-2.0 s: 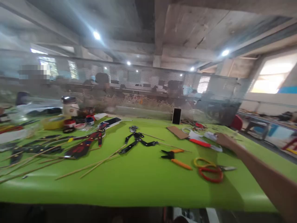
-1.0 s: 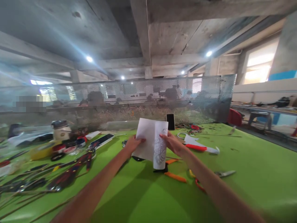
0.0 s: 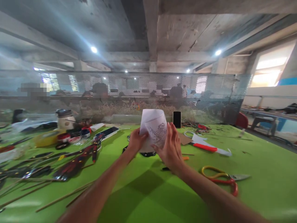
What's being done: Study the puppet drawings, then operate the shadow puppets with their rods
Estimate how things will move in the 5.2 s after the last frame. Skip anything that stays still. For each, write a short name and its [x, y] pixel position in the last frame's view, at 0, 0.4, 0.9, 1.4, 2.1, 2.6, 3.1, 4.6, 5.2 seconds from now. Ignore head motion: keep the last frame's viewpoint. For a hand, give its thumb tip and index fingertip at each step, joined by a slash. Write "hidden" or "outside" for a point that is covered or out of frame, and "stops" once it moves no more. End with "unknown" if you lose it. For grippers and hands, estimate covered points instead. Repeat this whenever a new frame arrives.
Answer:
white paper with puppet drawings: [153, 129] [164, 128] [159, 133] [158, 132] [152, 132] [158, 125] [156, 124] [154, 125] [155, 127]
left hand: [148, 134]/[147, 135] [149, 133]/[147, 132] [138, 132]/[139, 130] [138, 134]/[139, 128] [133, 128]/[132, 124] [140, 139]/[141, 133] [136, 132]/[136, 133] [136, 131]/[133, 132] [136, 133]/[133, 134]
right hand: [156, 143]/[169, 123] [183, 132]/[184, 127] unknown

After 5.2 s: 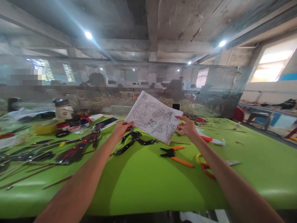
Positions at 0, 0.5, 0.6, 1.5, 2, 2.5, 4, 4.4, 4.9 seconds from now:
white paper with puppet drawings: [154, 117] [154, 118] [154, 118] [159, 115] [160, 116] [159, 117] [159, 120] stops
left hand: [135, 123]/[132, 124] [135, 124]/[133, 123] [135, 124]/[133, 123] [135, 127]/[135, 125] [136, 127]/[137, 127] stops
right hand: [177, 126]/[175, 117] [178, 125]/[175, 117] [179, 125]/[175, 117] [180, 120]/[179, 109] [183, 122]/[180, 109] [184, 120]/[177, 108] [181, 121]/[183, 112] [181, 123]/[181, 120] [180, 125]/[180, 121]

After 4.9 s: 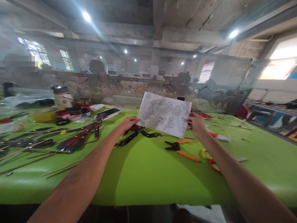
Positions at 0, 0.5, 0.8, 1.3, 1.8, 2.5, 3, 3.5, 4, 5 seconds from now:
white paper with puppet drawings: [164, 115] [164, 115] [164, 114] [160, 110] [158, 109] [165, 103] [156, 108] [159, 121] [159, 124] [162, 120]
left hand: [141, 120]/[141, 121] [140, 120]/[141, 121] [140, 119]/[140, 121] [136, 109]/[135, 109] [138, 108]/[138, 102] [147, 118]/[147, 111] [145, 115]/[145, 112] [146, 115]/[146, 113] [147, 118]/[146, 113] [150, 124]/[150, 122]
right hand: [187, 119]/[187, 115] [187, 120]/[186, 115] [187, 120]/[187, 116] [185, 121]/[185, 114] [177, 123]/[177, 117] [181, 117]/[182, 113] [181, 116]/[178, 115] [174, 126]/[172, 122] [174, 126]/[172, 121] [177, 122]/[178, 117]

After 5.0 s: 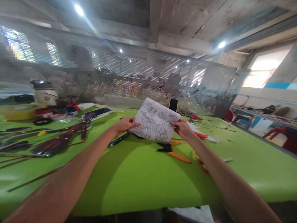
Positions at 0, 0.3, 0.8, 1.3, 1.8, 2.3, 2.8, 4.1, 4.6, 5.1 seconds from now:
white paper with puppet drawings: [155, 121] [155, 122] [156, 122] [155, 121] [153, 122] [153, 123] [154, 125] [156, 125] [217, 107] [200, 125]
black shadow puppet with rods: [122, 138] [122, 138] [122, 138] [122, 138] [122, 138] [122, 138] [122, 138] [122, 138] [122, 138] [127, 127]
left hand: [142, 125]/[142, 123] [143, 125]/[142, 124] [143, 126]/[143, 126] [142, 126]/[143, 124] [140, 121]/[143, 121] [137, 116]/[140, 117] [138, 116]/[140, 117] [132, 107]/[136, 111] [122, 123]/[120, 122] [123, 127]/[121, 128]
right hand: [170, 123]/[171, 118] [170, 122]/[171, 118] [171, 123]/[171, 118] [170, 123]/[170, 118] [170, 123]/[170, 118] [170, 123]/[170, 118] [170, 124]/[169, 119] [172, 120]/[172, 116] [217, 112]/[214, 108] [191, 113]/[190, 113]

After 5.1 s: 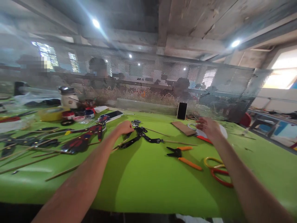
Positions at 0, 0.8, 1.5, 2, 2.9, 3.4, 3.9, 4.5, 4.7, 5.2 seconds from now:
black shadow puppet with rods: [140, 133] [148, 130] [149, 125] [151, 125] [146, 119] [144, 118] [141, 117] [141, 115] [143, 112] [144, 107]
left hand: [133, 131]/[131, 131] [148, 122]/[146, 121] [146, 120]/[144, 119] [145, 120]/[143, 122] [138, 113]/[136, 113] [135, 111]/[134, 111] [135, 109]/[134, 109] [134, 107]/[134, 106] [135, 103]/[135, 103] [133, 94]/[137, 94]
right hand: [201, 118]/[200, 118] [170, 135]/[170, 135] [174, 126]/[175, 126] [179, 122]/[180, 122] [180, 123]/[182, 124] [179, 124]/[181, 124] [174, 130]/[175, 131] [169, 136]/[170, 137] [168, 137]/[169, 137] [164, 142]/[162, 140]

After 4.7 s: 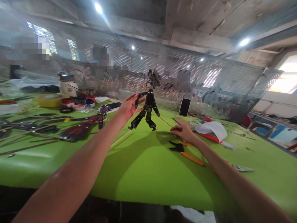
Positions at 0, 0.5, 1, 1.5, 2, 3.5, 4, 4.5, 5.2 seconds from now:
black shadow puppet with rods: [149, 102] [153, 93] [153, 103] [150, 111] [154, 125] [160, 122] [159, 122] [161, 123] [162, 123]
left hand: [139, 93]/[140, 93] [139, 83]/[143, 84] [146, 90]/[146, 91] [141, 99]/[141, 101] [146, 121]/[143, 113] [139, 130]/[133, 132] [134, 132]/[132, 132] [137, 133]/[133, 133] [140, 132]/[136, 133]
right hand: [171, 132]/[171, 132] [167, 136]/[165, 134] [173, 122]/[172, 126] [174, 130]/[174, 129] [179, 124]/[178, 126] [182, 131]/[183, 134] unknown

